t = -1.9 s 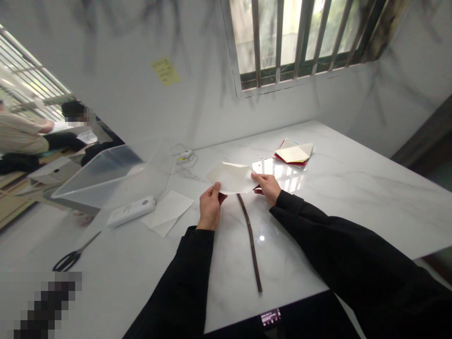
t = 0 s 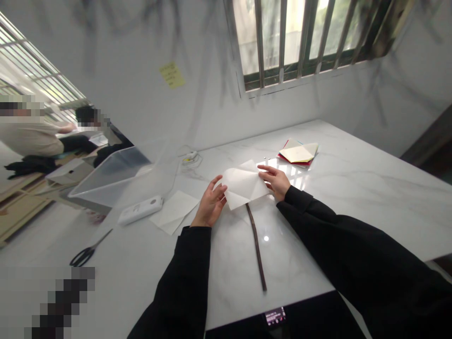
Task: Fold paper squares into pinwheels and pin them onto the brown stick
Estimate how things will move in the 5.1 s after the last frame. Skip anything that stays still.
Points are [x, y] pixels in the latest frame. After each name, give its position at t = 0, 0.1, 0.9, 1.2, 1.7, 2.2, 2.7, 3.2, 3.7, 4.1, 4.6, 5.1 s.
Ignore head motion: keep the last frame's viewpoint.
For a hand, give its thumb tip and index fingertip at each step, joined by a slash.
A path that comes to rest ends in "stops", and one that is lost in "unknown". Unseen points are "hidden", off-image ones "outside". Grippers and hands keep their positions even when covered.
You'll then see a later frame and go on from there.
white creased paper square: [244, 186] [242, 188] [180, 187] [180, 205] [178, 205] [171, 213] stops
white creased paper square: [299, 153] [299, 153] [299, 153] [299, 153] [299, 153] [299, 153] [299, 151] [298, 150] [300, 148] [301, 149] [300, 146] [217, 182]
left hand: [228, 186]/[223, 176] [228, 185]/[226, 175] [187, 204]/[188, 188] [200, 214]/[195, 203] [193, 204]/[181, 195] [242, 189]/[233, 205] [235, 188]/[227, 204] [234, 187]/[227, 203] [232, 187]/[227, 202] [233, 187]/[226, 202] [231, 186]/[226, 200] [232, 184]/[232, 184]
right hand: [257, 174]/[257, 168] [255, 176]/[255, 170] [251, 180]/[250, 181] [249, 188]/[249, 186] [250, 190]/[247, 188] [252, 186]/[248, 186] [300, 162]/[300, 162] [300, 160]/[302, 159] [300, 159]/[300, 159] [298, 159]/[301, 158] [311, 144]/[311, 145] [235, 202]/[230, 203]

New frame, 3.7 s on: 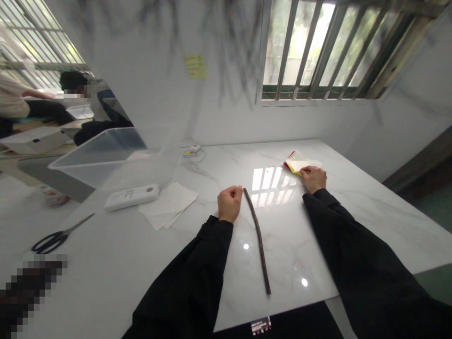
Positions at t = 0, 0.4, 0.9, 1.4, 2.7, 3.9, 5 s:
white creased paper square: [304, 161] [305, 162] [307, 159] [231, 178] [249, 189] [253, 190] [254, 180]
left hand: [241, 186]/[233, 201] [241, 186]/[233, 200] [239, 185]/[232, 199] [240, 183]/[238, 183] [249, 189]/[245, 184] [251, 190]/[248, 189] [256, 192]/[238, 174]
right hand: [302, 171]/[301, 171] [301, 170]/[303, 171] [317, 159]/[316, 160] [243, 201]/[239, 201] [261, 180]/[262, 184] [253, 190]/[252, 193] [254, 187]/[252, 189]

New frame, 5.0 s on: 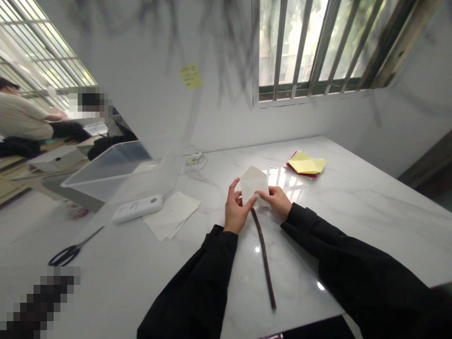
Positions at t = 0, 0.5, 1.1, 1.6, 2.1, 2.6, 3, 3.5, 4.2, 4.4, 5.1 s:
white creased paper square: [254, 186] [248, 187] [242, 185] [251, 188] [254, 183] [258, 181] [257, 188] [259, 185] [255, 194] stops
left hand: [257, 198]/[239, 179] [249, 193]/[246, 189] [245, 191]/[242, 190] [253, 195]/[250, 193] [250, 193]/[248, 196] [251, 192]/[248, 197] [259, 199]/[255, 196] [255, 193]/[247, 185] [254, 195]/[248, 187] stops
right hand: [256, 192]/[254, 193] [254, 194]/[257, 203] [253, 198]/[257, 208] [253, 199]/[252, 202] [257, 191]/[259, 197] [258, 190]/[260, 196] [255, 197]/[256, 196] [256, 192]/[260, 196] [264, 184]/[262, 191] [259, 194]/[259, 195] [258, 193]/[256, 195]

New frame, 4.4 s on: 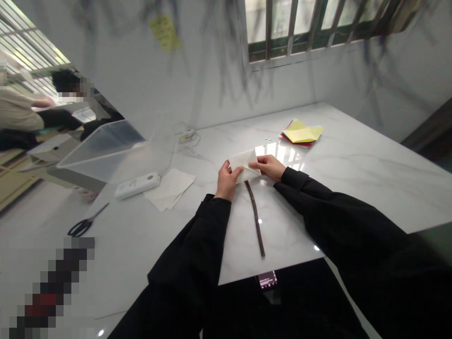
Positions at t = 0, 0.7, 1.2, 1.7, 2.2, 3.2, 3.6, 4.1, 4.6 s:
left hand: [245, 166]/[239, 159] [246, 167]/[240, 160] [246, 167]/[241, 161] [247, 167]/[242, 161] [247, 166]/[242, 161] [247, 169]/[244, 164] [250, 171]/[247, 165] [247, 169]/[244, 163] [241, 166]/[239, 162]
right hand: [247, 164]/[249, 167] [247, 164]/[247, 167] [246, 166]/[246, 167] [246, 167]/[245, 168] [245, 167]/[246, 169] [250, 156]/[249, 161] [248, 162]/[249, 167] [251, 157]/[254, 164] [248, 172]/[254, 177]

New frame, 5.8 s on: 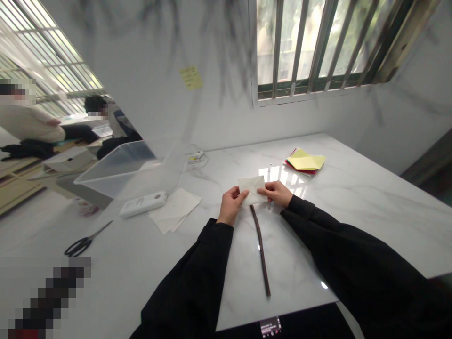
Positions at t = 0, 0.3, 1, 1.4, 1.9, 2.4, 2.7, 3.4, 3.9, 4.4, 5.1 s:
small pin: hidden hidden hidden hidden [268, 171] [271, 182] [269, 183] hidden hidden hidden hidden
right hand: [256, 190]/[258, 195] [256, 191]/[256, 195] [254, 192]/[255, 198] [264, 181]/[264, 180] [268, 171]/[269, 172] [269, 178]/[274, 182] [267, 180]/[270, 184] [256, 193]/[255, 195] stops

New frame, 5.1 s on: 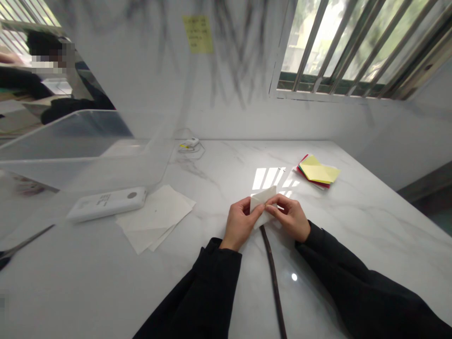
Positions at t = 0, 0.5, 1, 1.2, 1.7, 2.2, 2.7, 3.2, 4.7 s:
white creased paper square: [263, 205] [264, 206] [265, 205] [265, 207] [265, 208] [280, 190] [280, 197] [286, 203] [282, 194]
brown stick: [273, 275] [273, 275] [273, 275] [273, 275] [273, 275] [273, 270] [245, 250] [243, 257] [241, 269]
left hand: [269, 205]/[267, 203] [269, 205]/[267, 204] [268, 204]/[266, 203] [268, 203]/[267, 203] [268, 204]/[265, 200] [262, 207]/[258, 196] [258, 202]/[252, 192] [269, 208]/[266, 204] [271, 212]/[269, 202]
right hand: [266, 206]/[267, 209] [268, 206]/[270, 199] [267, 205]/[267, 197] [267, 205]/[265, 203] [266, 206]/[265, 201] [281, 192]/[277, 188] [282, 200]/[277, 194] [284, 206]/[282, 203] [285, 196]/[279, 185]

